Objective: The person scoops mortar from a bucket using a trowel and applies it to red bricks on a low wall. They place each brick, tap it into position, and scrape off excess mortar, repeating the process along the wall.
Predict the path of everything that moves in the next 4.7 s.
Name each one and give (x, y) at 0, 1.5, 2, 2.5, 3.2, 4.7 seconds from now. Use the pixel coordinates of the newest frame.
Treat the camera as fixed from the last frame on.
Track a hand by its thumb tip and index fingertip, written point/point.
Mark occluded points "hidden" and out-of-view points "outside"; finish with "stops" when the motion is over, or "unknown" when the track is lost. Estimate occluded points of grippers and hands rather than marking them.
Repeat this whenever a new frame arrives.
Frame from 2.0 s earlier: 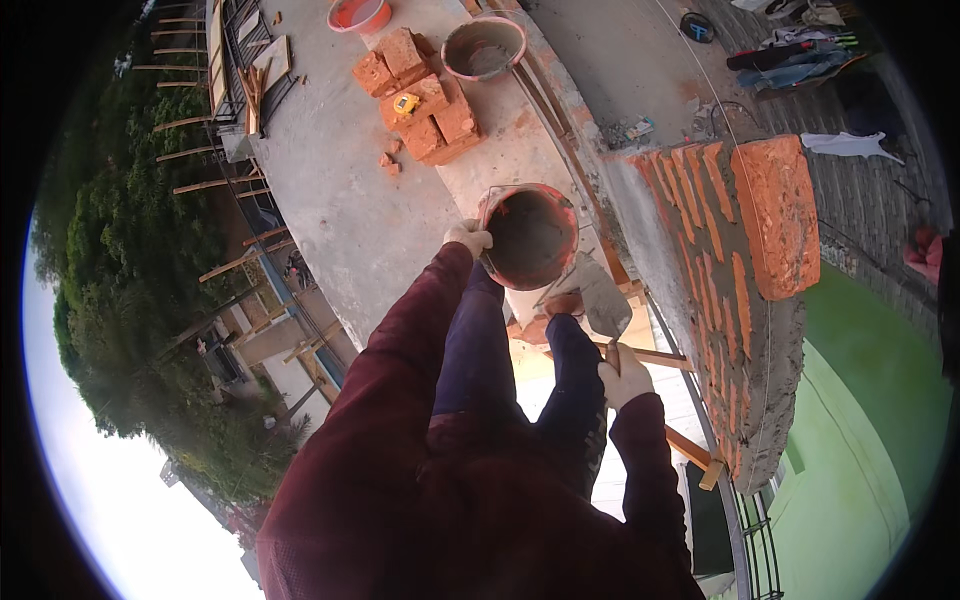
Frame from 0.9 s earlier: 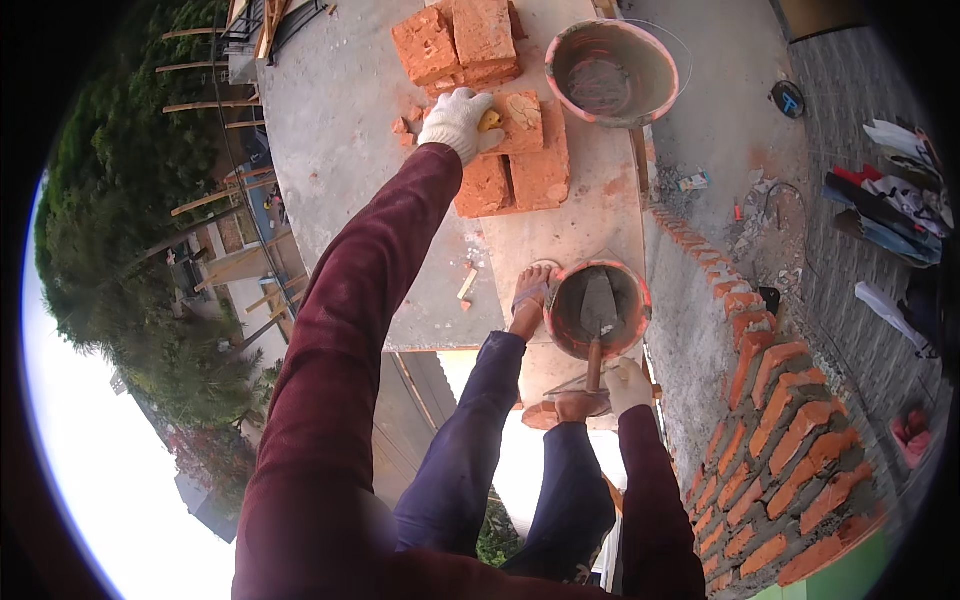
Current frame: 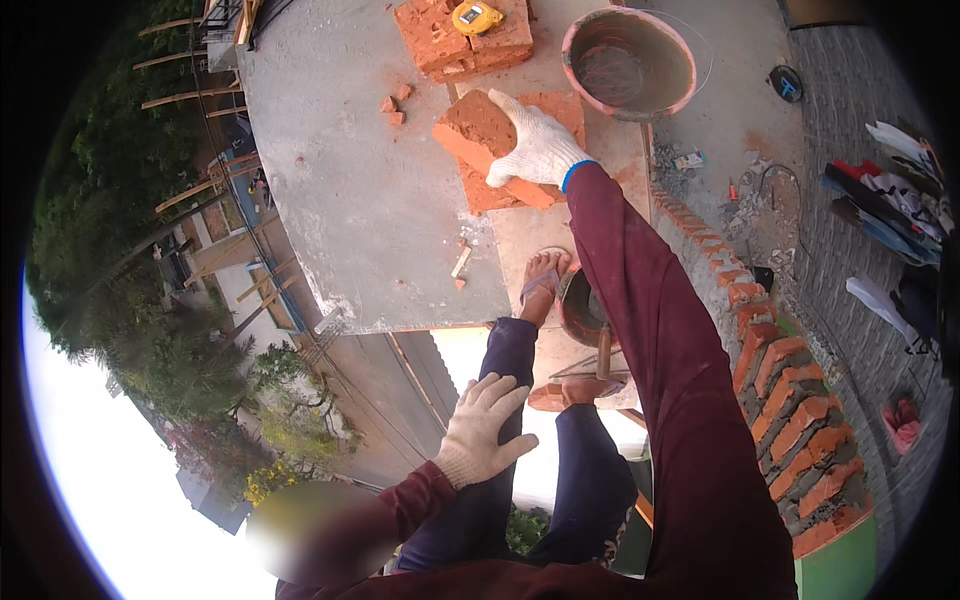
steel trowel with wooden handle: (605, 330) (605, 330) (605, 330) (605, 330) (610, 307) outside
red clay brick: (492, 144) (776, 555) (776, 553) (771, 564) (769, 557) (762, 561)
left hand: (531, 440)/(522, 392) (778, 541)/(805, 558) (773, 527)/(796, 543) (779, 532)/(795, 545) (777, 538)/(787, 553) (764, 556)/(790, 547)
right hand: (507, 173)/(491, 106) (749, 559)/(799, 550) (749, 559)/(797, 547) (747, 568)/(798, 558) (574, 324)/(592, 310) (721, 596)/(725, 587)

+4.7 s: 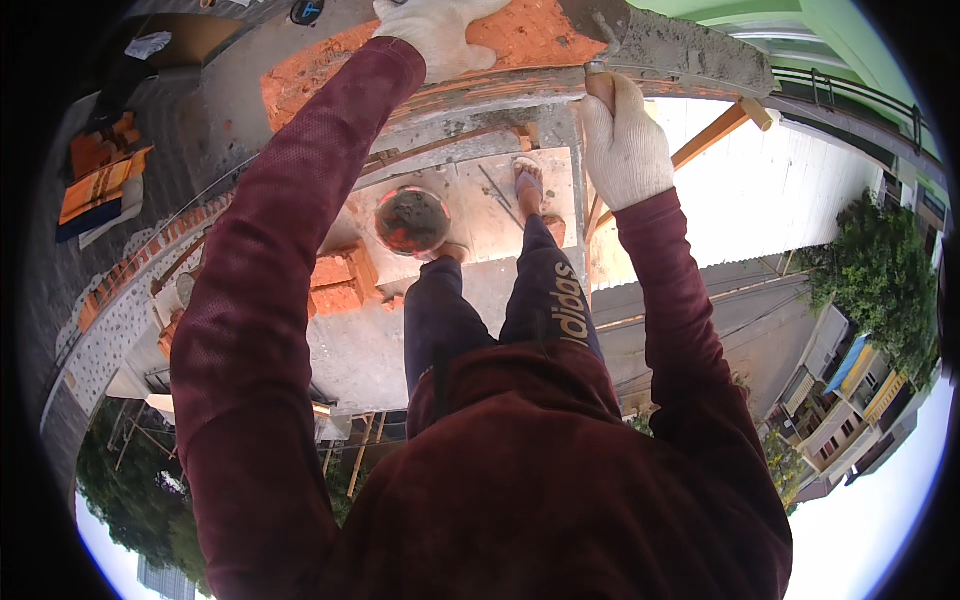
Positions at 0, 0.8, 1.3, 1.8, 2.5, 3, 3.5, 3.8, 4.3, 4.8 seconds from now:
steel trowel with wooden handle: (603, 33) (575, 13) (540, 20) (680, 21) (574, 28) (604, 24) (596, 26) (502, 169) (514, 129) (617, 132)
red clay brick: (533, 33) (519, 33) (517, 33) (537, 34) (534, 34) (516, 33) stops
left hand: (484, 62)/outside (452, 52)/(437, 2) (456, 49)/(434, 1) (491, 52)/outside (481, 54)/(503, 4) (440, 28)/outside (452, 32)/outside (435, 39)/(451, 11) (418, 45)/(439, 24) (413, 48)/(433, 25)
right hand: (587, 102)/(608, 79) (533, 103)/(560, 62) (501, 118)/(525, 79) (594, 103)/(617, 71) (557, 115)/(574, 89) (573, 116)/(586, 91) (584, 144)/(587, 119) (569, 195)/(572, 183) (593, 129)/(590, 123) (693, 155)/(694, 153)

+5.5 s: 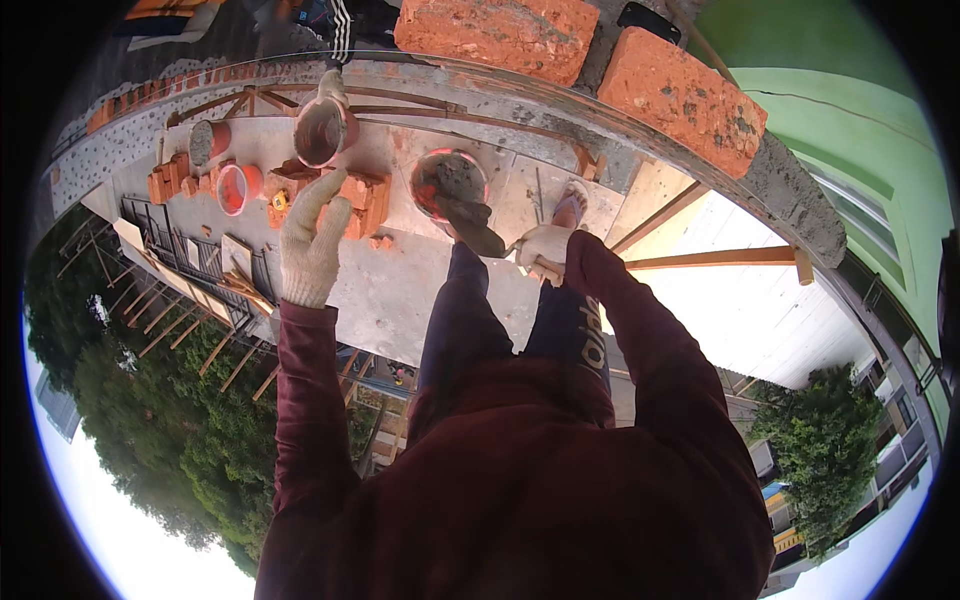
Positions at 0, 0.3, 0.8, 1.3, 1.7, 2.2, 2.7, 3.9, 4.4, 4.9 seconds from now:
steel trowel with wooden handle: (483, 237) (483, 238) (761, 90) (642, 8) outside (724, 77) (697, 130) (757, 125) (610, 101) (654, 160)
left hand: (342, 200)/(341, 173) (366, 212)/(365, 179) (676, 188)/(697, 131) (682, 193)/(702, 132) (671, 200)/(690, 141) (439, 287)/(431, 258) (413, 281)/(407, 251) (623, 143)/(668, 95) (550, 288)/(550, 248) (450, 298)/(438, 279)
right hand: (527, 259)/(527, 260) (534, 272)/(532, 272) (801, 151)/(801, 139) (712, 56)/(717, 59) (752, 57)/(733, 44) (701, 180)/(710, 169) (679, 192)/(690, 185) (739, 213)/(755, 200) (622, 168)/(625, 165) (670, 214)/(633, 211)

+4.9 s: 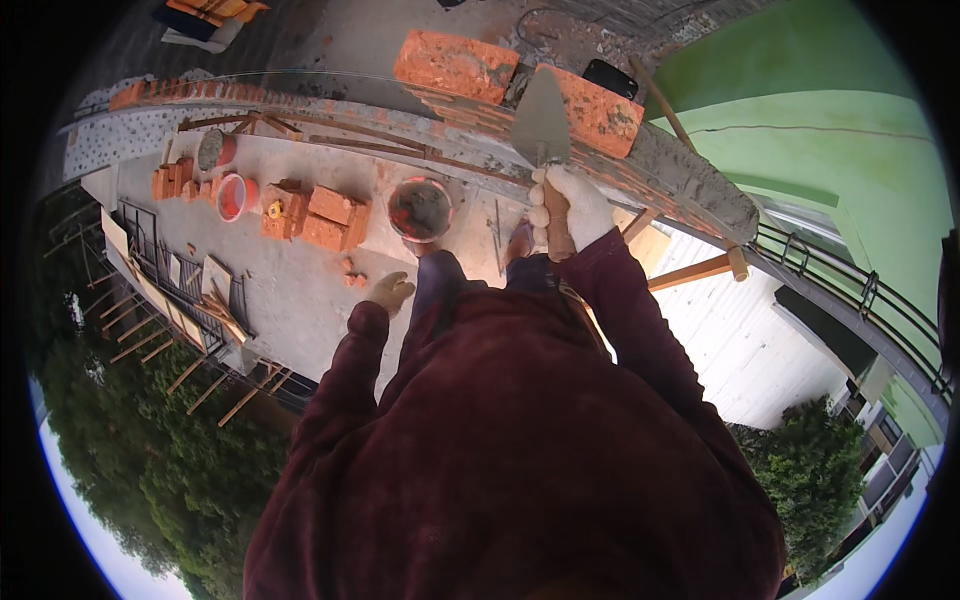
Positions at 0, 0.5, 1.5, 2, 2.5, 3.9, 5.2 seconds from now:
steel trowel with wooden handle: (543, 138) (504, 108) (663, 217) (571, 169) (661, 291) (378, 181) (679, 341)
red clay brick: (324, 232) (324, 232) (324, 232) (324, 232) (324, 232) (314, 251) (673, 143)
left hand: (412, 287)/(404, 276) (397, 286)/(392, 275) (393, 303)/(388, 292) (389, 306)/(385, 298) (360, 263)/(347, 272) (303, 270)/(319, 239) (637, 171)/(701, 102)
right hand: (555, 169)/(535, 176) (531, 140)/(495, 136) (655, 262)/(663, 250) (577, 191)/(592, 173) (663, 325)/(670, 327) (382, 243)/(389, 222) (627, 323)/(629, 314)

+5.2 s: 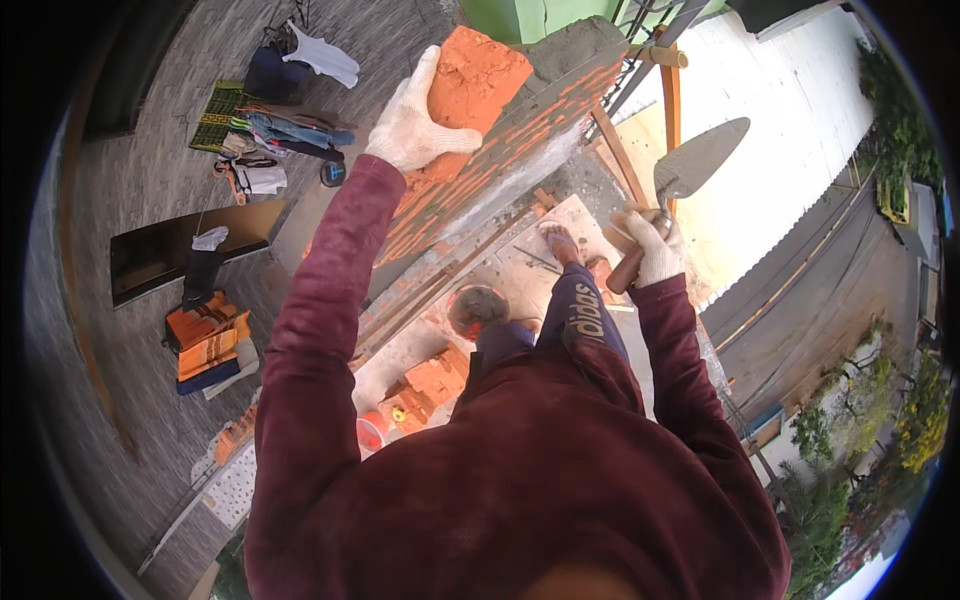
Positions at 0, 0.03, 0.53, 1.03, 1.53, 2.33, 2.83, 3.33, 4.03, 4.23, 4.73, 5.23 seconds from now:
steel trowel with wooden handle: (687, 172) (695, 182) (700, 285) (682, 252) (612, 89) (506, 48) (562, 39) (557, 40) (497, 74) (494, 73) (551, 46) (559, 46)
red clay brick: (473, 85) (486, 75) (514, 78) (523, 75) (512, 77) (522, 75) (521, 79) (524, 78) (527, 75) (526, 76) stops
left hand: (474, 138)/(428, 50) (481, 130)/(442, 43) (505, 112)/(500, 40) (519, 111)/(512, 42) (489, 102)/(472, 55) (498, 104)/(475, 61) (497, 102)/(477, 61) (500, 99)/(473, 54) (490, 102)/(465, 71) (489, 100)/(462, 70) (490, 102)/(488, 72) (493, 103)/(490, 77)
right hand: (632, 218)/(631, 208) (643, 227)/(644, 218) (667, 314)/(670, 315) (655, 291)/(658, 293) (615, 178)/(631, 142) (509, 113)/(525, 96) (571, 81)/(580, 63) (562, 77)/(575, 59) (499, 125)/(512, 108) (488, 121)/(504, 104) (545, 83)/(559, 56) (567, 88)/(575, 76)

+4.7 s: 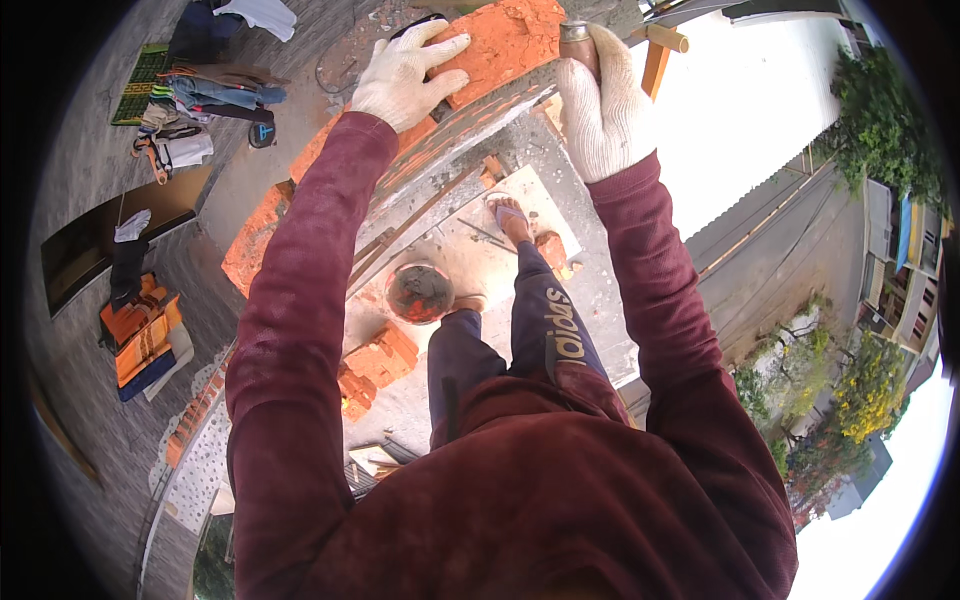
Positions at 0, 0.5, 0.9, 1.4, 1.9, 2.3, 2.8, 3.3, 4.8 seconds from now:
steel trowel with wooden handle: (578, 18) (569, 15) (493, 47) (481, 53) (586, 120) (524, 108) (451, 152) (428, 278) outside
red clay brick: (498, 45) (503, 49) (505, 44) (504, 45) (504, 52) (495, 60) (478, 71) (499, 59) (508, 48)
left hand: (460, 74)/(463, 34) (466, 76)/(465, 41) (450, 70)/(421, 43) (448, 73)/(419, 46) (437, 82)/(458, 53) (427, 67)/(455, 49) (426, 65)/(452, 45) (425, 69)/(454, 49) (460, 81)/(462, 56)
right hand: (560, 68)/(582, 33) (571, 71)/(580, 55) (505, 111)/(514, 85) (471, 121)/(488, 100) (507, 154)/(514, 154) (437, 146)/(443, 138) (379, 210)/(383, 202) (446, 318)/(450, 312) (625, 67)/(639, 42)

